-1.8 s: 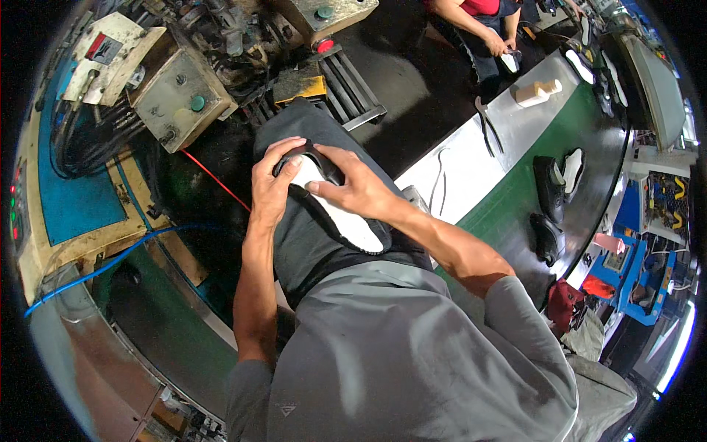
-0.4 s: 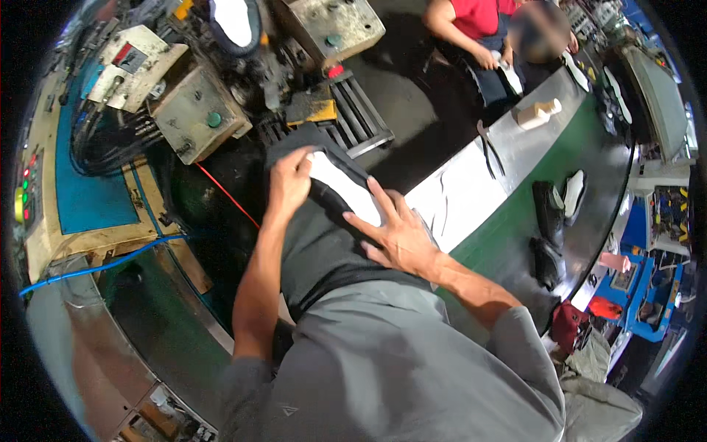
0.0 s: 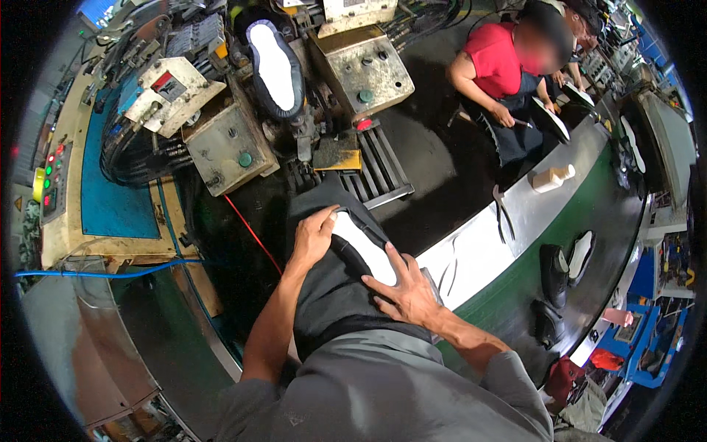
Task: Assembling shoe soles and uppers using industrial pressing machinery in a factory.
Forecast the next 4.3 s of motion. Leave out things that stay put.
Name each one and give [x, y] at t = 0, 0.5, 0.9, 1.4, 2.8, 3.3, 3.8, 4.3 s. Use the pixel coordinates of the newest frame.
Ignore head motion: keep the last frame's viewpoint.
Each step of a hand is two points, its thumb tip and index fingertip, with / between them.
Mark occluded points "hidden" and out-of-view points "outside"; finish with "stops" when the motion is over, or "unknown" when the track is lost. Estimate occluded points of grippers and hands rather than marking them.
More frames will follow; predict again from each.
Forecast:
black shoe with white insole: [363, 248] [384, 150] [266, 43] [254, 53] hidden hidden hidden hidden
black shoe with white insole: [274, 69] [279, 69] [223, 140] [242, 237] [261, 187] [229, 308] hidden hidden
black shoe with white insole: [548, 323] [548, 323] hidden hidden hidden hidden hidden [526, 321]
left hand: [332, 215]/[333, 205] [259, 64]/[270, 61] [206, 179]/[224, 147] [237, 265]/[240, 236] [285, 225]/[255, 194] [234, 310]/[228, 304] [213, 251]/[208, 237] [363, 244]/[366, 232]
right hand: [379, 300]/[365, 280] [385, 221]/[381, 183] [286, 101]/[275, 68] [272, 108]/[263, 69] [240, 167]/[265, 106] [322, 244]/[327, 234] [381, 249]/[378, 242] [529, 326]/[544, 324]

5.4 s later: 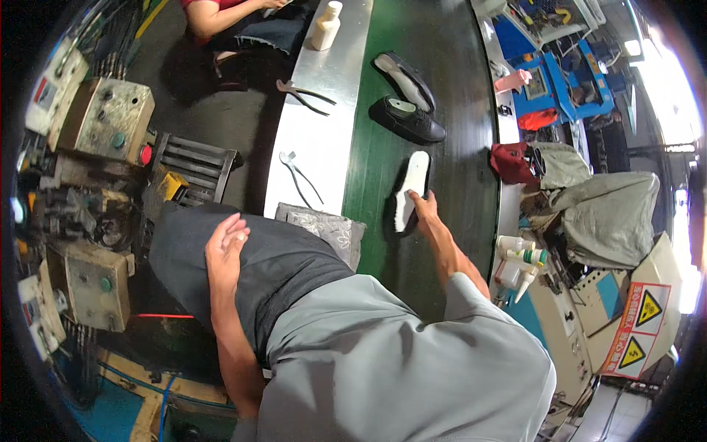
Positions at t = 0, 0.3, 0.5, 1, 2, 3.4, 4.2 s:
black shoe with white insole: [411, 192] [294, 172] [206, 219] [205, 298] [200, 294] [229, 262] [204, 256]
left hand: [238, 234]/[235, 217] [244, 206]/[221, 178] [193, 230]/[163, 209] [166, 303]/[146, 278] [168, 292]/[152, 267] [197, 253]/[184, 247] [202, 276]/[181, 267]
right hand: [403, 190]/[419, 186] [294, 186]/[298, 172] [220, 238]/[215, 202] [228, 300]/[205, 259] [182, 287]/[154, 246] [186, 252]/[181, 222] [263, 283]/[220, 279]

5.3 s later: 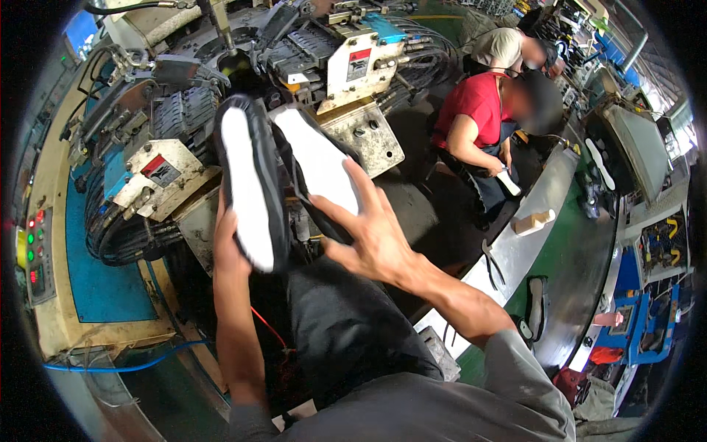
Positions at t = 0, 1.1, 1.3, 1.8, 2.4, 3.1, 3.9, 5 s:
black shoe with white insole: [250, 182] [300, 297] [303, 279] [298, 267] [313, 354] [168, 392] stops
black shoe with white insole: [318, 171] [266, 105] [251, 87] hidden hidden hidden hidden hidden
black shoe with white insole: [519, 328] [519, 328] [519, 328] [519, 328] [519, 328] [519, 328] [506, 351] [398, 358]
left hand: [236, 204]/[250, 174] [289, 321]/[297, 293] [292, 303]/[294, 282] [292, 296]/[291, 269] [326, 353]/[288, 319] [195, 344]/[194, 331] [375, 313]/[377, 304] [363, 352]/[363, 327]
right hand: [336, 242]/[323, 199] [260, 164]/[251, 123] [247, 143]/[243, 109] [249, 152]/[245, 124] [306, 298]/[306, 276] [395, 318]/[389, 312] [491, 362]/[507, 357] [407, 320]/[393, 327]

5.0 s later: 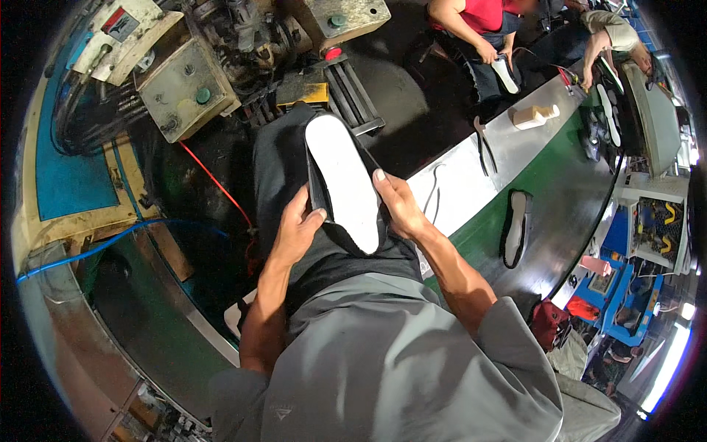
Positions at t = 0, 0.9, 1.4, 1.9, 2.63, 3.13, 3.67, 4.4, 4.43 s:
black shoe with white insole: hidden hidden [246, 7] [246, 7] [246, 7] [246, 7] [246, 7] outside outside
black shoe with white insole: [344, 183] [322, 196] [342, 181] [371, 178] [358, 187] [366, 197] [351, 171] outside outside
left hand: [321, 213]/[323, 182] [294, 160]/[295, 136] [306, 156]/[314, 130] [314, 151]/[322, 133] [340, 218]/[323, 184] [343, 224]/[322, 183] [304, 133]/[301, 123] outside outside
right hand: [376, 175]/[360, 187] [302, 180]/[306, 137] [325, 175]/[327, 124] [342, 155]/[340, 122] [366, 229]/[376, 186] [380, 216]/[374, 188] [363, 242]/[344, 211] [357, 128]/[354, 84] [345, 108]/[340, 63]

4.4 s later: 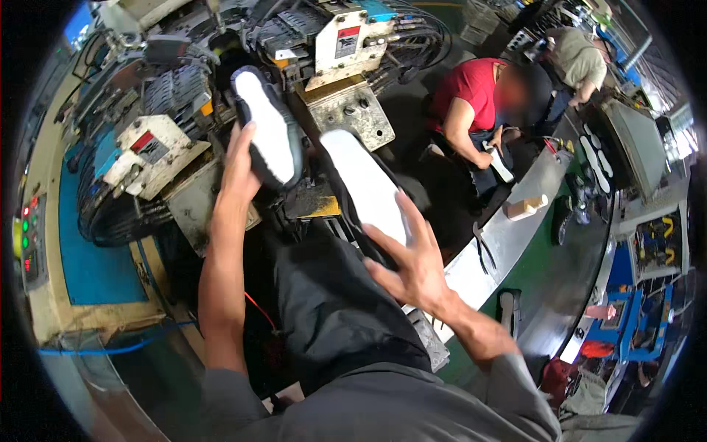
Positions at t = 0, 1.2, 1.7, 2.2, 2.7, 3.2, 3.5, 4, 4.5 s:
black shoe with white insole: [266, 127] [289, 327] [293, 324] [301, 305] [317, 286] [312, 275] [338, 301] [338, 305] [344, 305]
black shoe with white insole: [365, 193] [271, 116] [256, 118] [248, 87] [234, 61] hidden hidden hidden hidden
silver lasting pliers: [440, 306] [440, 306] [440, 306] [440, 306] [440, 306] [440, 306] [443, 289] [443, 298] [363, 291]
left hand: [245, 122]/[255, 116] [278, 354]/[274, 318] [281, 341]/[280, 314] [286, 315]/[286, 294] [305, 289]/[300, 271] [309, 298]/[288, 262] [347, 318]/[315, 287] [343, 296]/[313, 271] [350, 298]/[319, 271]
right hand: [374, 269]/[370, 234] [270, 170]/[263, 137] [254, 180]/[249, 139] [242, 148]/[235, 109] [222, 113]/[221, 81] [329, 192]/[326, 163] [439, 298]/[451, 287] [444, 289]/[435, 291] [373, 300]/[383, 296]

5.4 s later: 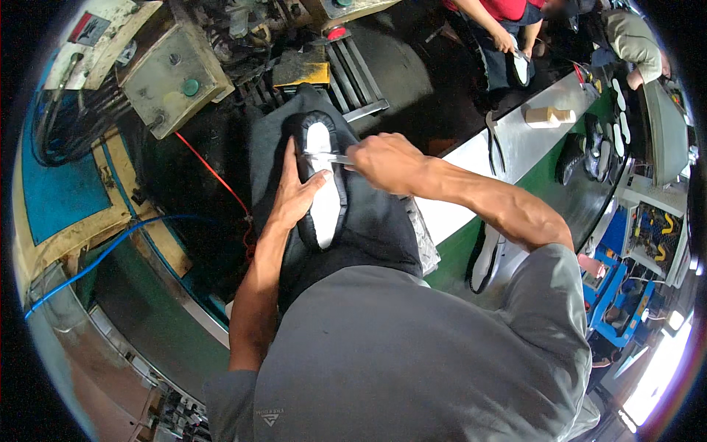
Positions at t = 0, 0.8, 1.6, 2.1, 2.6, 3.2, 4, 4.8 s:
black shoe with white insole: [321, 182] [325, 182] [324, 182] [319, 198] [282, 212] [116, 293] [113, 286] [113, 286]
black shoe with white insole: hidden hidden hidden hidden hidden outside outside [325, 176]
silver lasting pliers: [334, 159] [334, 137] [350, 140] [348, 176] [372, 180] [368, 176] [391, 177] [332, 164]
left hand: [327, 173]/[295, 139] [323, 159]/[297, 134] [322, 190]/[296, 168] [335, 218]/[302, 179] [309, 227]/[283, 184] [140, 280]/[134, 275] outside [332, 224]/[296, 175]
right hand: [358, 169]/[366, 163] [356, 153]/[366, 144] [364, 163]/[376, 154] [376, 181]/[379, 170] [392, 197]/[394, 184] [375, 199]/[379, 192] [384, 196]/[388, 198] [368, 168]/[369, 155]

